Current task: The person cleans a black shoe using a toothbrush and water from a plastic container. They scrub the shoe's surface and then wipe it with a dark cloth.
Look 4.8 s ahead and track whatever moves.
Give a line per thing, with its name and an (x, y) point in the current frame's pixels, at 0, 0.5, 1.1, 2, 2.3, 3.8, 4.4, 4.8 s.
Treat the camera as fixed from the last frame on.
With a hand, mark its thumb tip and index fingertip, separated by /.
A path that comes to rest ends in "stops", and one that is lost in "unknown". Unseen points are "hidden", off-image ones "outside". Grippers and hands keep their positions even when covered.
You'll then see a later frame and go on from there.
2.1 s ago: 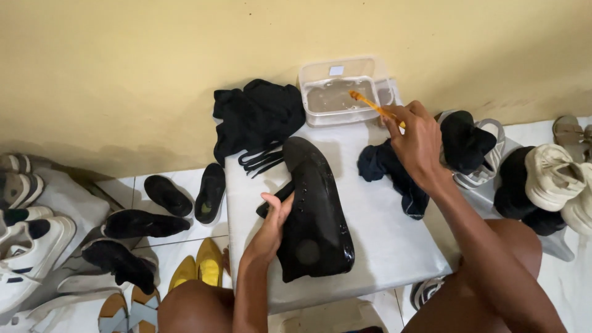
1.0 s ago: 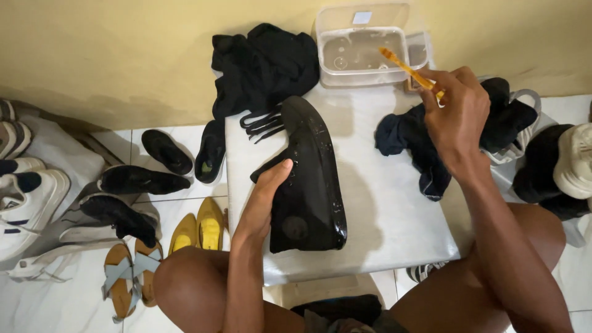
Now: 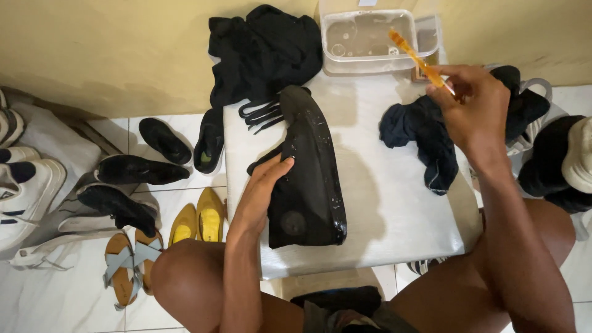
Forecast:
black high-top shoe: (306, 173) (306, 171) (308, 172) (309, 171) (312, 166) (335, 183) stops
orange toothbrush: (420, 62) (362, 192) (333, 200) (349, 176) (354, 174) (363, 192) (367, 186) (361, 202)
left hand: (290, 160)/(279, 156) (283, 158)/(284, 152) (286, 162)/(298, 152) (296, 154)/(310, 147) (316, 186)/(326, 148) (326, 234)/(323, 152) (332, 231)/(334, 163) (331, 233)/(331, 162)
right hand: (428, 86)/(433, 69) (389, 195)/(368, 187) (352, 205)/(335, 201) (369, 184)/(351, 170) (377, 184)/(358, 166) (383, 198)/(364, 186) (386, 199)/(372, 184) (378, 214)/(363, 206)

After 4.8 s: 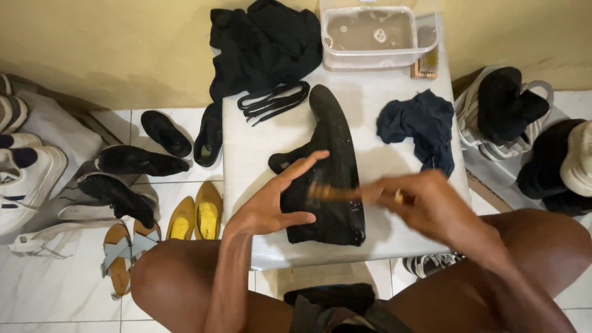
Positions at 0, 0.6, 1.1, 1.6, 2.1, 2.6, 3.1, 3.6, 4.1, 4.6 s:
orange toothbrush: (353, 193) (354, 197) (366, 178) (356, 196) (339, 216) (342, 192) (343, 198) (338, 214) (345, 192) (342, 188)
left hand: (322, 222)/(325, 153) (319, 219)/(327, 165) (316, 219)/(325, 154) (311, 224)/(320, 153) (313, 224)/(319, 153) (313, 224)/(318, 153) (313, 228)/(316, 153) (309, 232)/(315, 153) stops
right hand: (370, 205)/(356, 197) (373, 206)/(358, 196) (383, 185)/(374, 175) (379, 204)/(365, 191) (355, 225)/(339, 216) (358, 203)/(346, 190) (370, 212)/(347, 194) (352, 220)/(337, 209) (370, 206)/(350, 192) (366, 199)/(348, 187)

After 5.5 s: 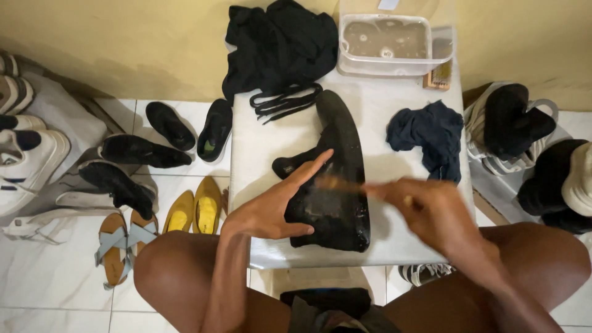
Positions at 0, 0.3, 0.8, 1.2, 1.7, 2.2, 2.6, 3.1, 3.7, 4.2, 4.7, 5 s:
orange toothbrush: (363, 188) (361, 190) (347, 219) (368, 190) (361, 208) (365, 196) (365, 201) (363, 202) (366, 214) stops
left hand: (320, 231)/(328, 153) (319, 231)/(327, 153) (320, 231)/(326, 152) (318, 230)/(327, 152) (320, 228)/(327, 151) (315, 230)/(327, 151) (317, 229)/(325, 151) (316, 225)/(324, 151) (314, 225)/(322, 150) (315, 226)/(320, 150) (314, 220)/(328, 157) (314, 206)/(317, 167)
right hand: (385, 203)/(370, 190) (378, 201)/(364, 184) (363, 229)/(345, 213) (384, 199)/(371, 184) (384, 224)/(360, 204) (392, 209)/(370, 192) (401, 213)/(368, 194) (391, 217)/(375, 205) (394, 223)/(369, 214) (387, 218)/(367, 210) (385, 217)/(360, 209) (384, 218)/(363, 207)

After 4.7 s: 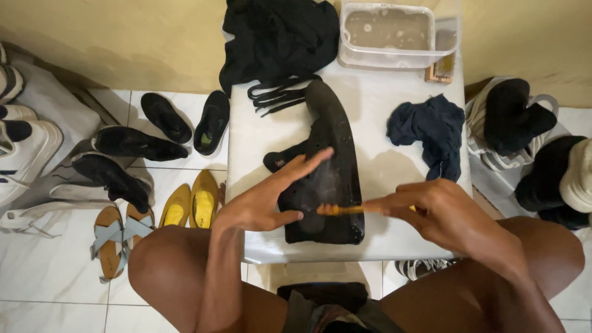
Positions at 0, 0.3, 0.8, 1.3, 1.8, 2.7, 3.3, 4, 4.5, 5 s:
orange toothbrush: (365, 209) (366, 208) (364, 202) (372, 191) (364, 204) (365, 200) (371, 186) (377, 193) (370, 182) (374, 204)
left hand: (313, 214)/(328, 151) (313, 200)/(317, 160) (318, 214)/(315, 162) (315, 215)/(315, 157) (308, 211)/(308, 153) (302, 212)/(310, 155) stops
right hand: (385, 212)/(360, 204) (384, 213)/(362, 202) (380, 205)/(363, 202) (392, 193)/(374, 190) (387, 205)/(371, 204) (390, 207)/(371, 196) (392, 201)/(377, 183) (402, 205)/(379, 186) (389, 189)/(373, 175) (395, 213)/(376, 198)

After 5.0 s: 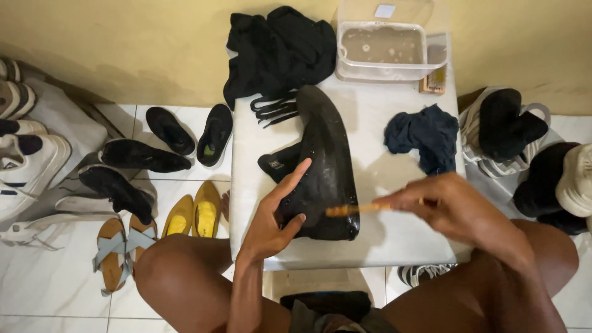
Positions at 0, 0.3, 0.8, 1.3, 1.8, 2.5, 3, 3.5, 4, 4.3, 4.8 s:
black high-top shoe: (321, 169) (321, 170) (318, 168) (319, 167) (320, 166) (319, 165) (322, 156) (321, 154) (309, 156) (306, 155) (302, 157)
orange toothbrush: (372, 207) (371, 210) (367, 193) (365, 183) (359, 222) (367, 181) (364, 201) (363, 198) (361, 176) (357, 182) (362, 175)
left hand: (300, 216)/(308, 161) (299, 216)/(307, 162) (297, 214)/(305, 159) (297, 213)/(305, 159) (298, 212)/(306, 158) (302, 211)/(303, 155) (305, 197)/(309, 140) (301, 192)/(315, 133) (294, 193)/(303, 134) (294, 193)/(298, 134) (293, 196)/(295, 136)
right hand: (392, 215)/(374, 202) (390, 219)/(369, 205) (390, 205)/(369, 189) (387, 195)/(372, 181) (385, 216)/(357, 207) (390, 187)/(369, 181) (385, 204)/(370, 199) (377, 202)/(360, 195) (376, 181)/(362, 174) (375, 186)/(361, 184) (381, 177)/(364, 172)

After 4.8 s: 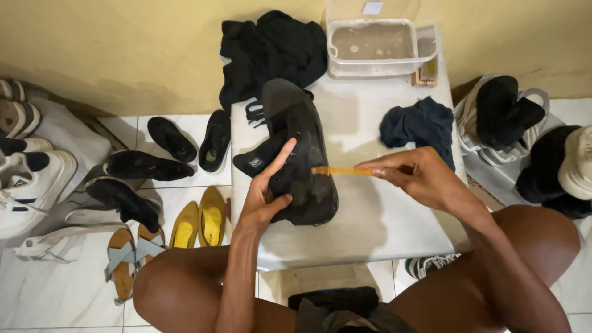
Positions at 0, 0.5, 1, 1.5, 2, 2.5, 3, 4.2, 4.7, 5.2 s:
black high-top shoe: (297, 157) (299, 162) (307, 164) (306, 172) (319, 174) (323, 177) (328, 171) (335, 161) (324, 163) (318, 167)
orange toothbrush: (356, 171) (419, 78) (395, 43) (429, 54) (437, 59) (431, 67) (430, 66) (401, 184) (387, 193) (366, 194)
left hand: (290, 196)/(289, 137) (298, 198)/(294, 140) (305, 189)/(302, 159) (332, 227)/(316, 162) (325, 197)/(333, 202) (345, 226)/(336, 181) (354, 216)/(349, 209) (365, 199)/(363, 173) (352, 198)/(343, 198) (349, 201)/(349, 172)
right hand: (375, 172)/(358, 168) (432, 102)/(429, 75) (404, 39)/(399, 38) (445, 65)/(437, 46) (446, 75)/(441, 61) (441, 83)/(439, 69) (439, 85)/(435, 68) (410, 210)/(411, 188) (406, 219)/(395, 200) (387, 217)/(378, 193)

